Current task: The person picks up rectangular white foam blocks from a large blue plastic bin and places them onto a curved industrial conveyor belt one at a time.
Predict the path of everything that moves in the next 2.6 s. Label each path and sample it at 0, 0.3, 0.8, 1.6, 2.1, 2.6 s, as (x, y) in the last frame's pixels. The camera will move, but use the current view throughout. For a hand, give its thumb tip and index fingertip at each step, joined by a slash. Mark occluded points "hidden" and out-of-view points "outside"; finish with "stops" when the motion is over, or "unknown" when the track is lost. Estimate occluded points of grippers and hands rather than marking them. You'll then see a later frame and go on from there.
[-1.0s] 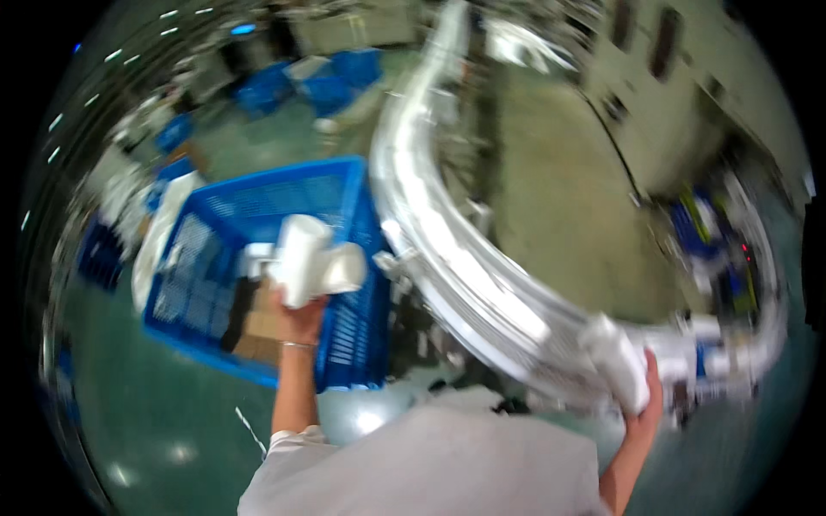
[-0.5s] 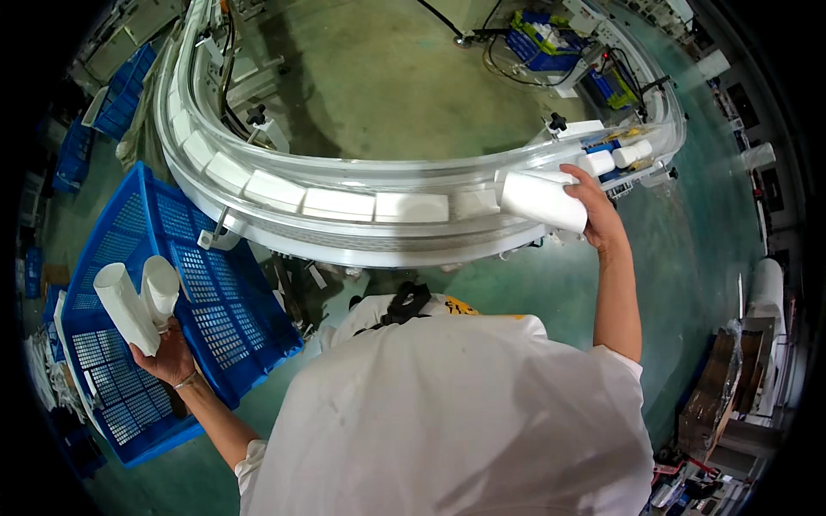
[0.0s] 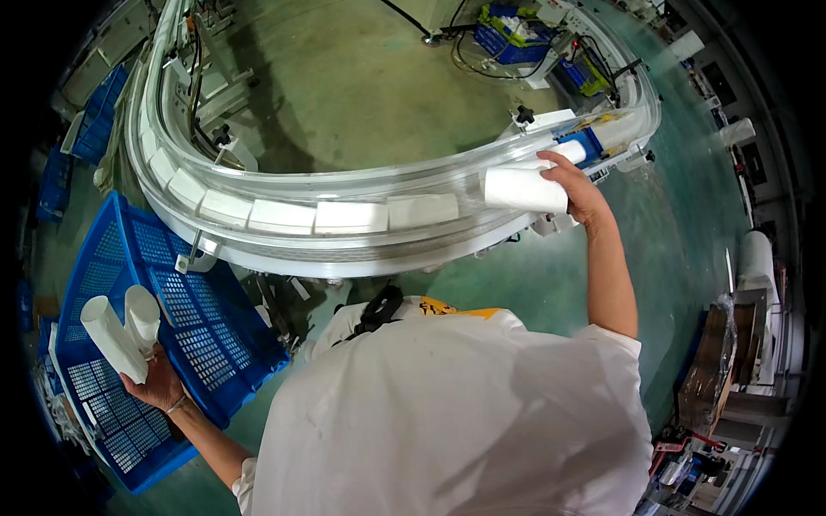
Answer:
white foam block: (527, 191) (542, 180) (539, 172) (485, 194) stops
white foam block: (142, 317) (142, 317) (144, 315) (354, 218) (470, 195) (466, 175)
white foam block: (114, 338) (114, 337) (113, 333) (296, 192) (343, 188) (341, 219)
left hand: (124, 376)/(121, 343) (123, 375)/(120, 343) (122, 370)/(120, 341) (241, 246)/(269, 211) (305, 212)/(321, 200) (388, 229)/(396, 236)
right hand: (546, 173)/(538, 156) (560, 162)/(552, 146) (550, 152)/(541, 139) (444, 173)/(427, 138) (479, 189)/(475, 165) (483, 159)/(478, 148)

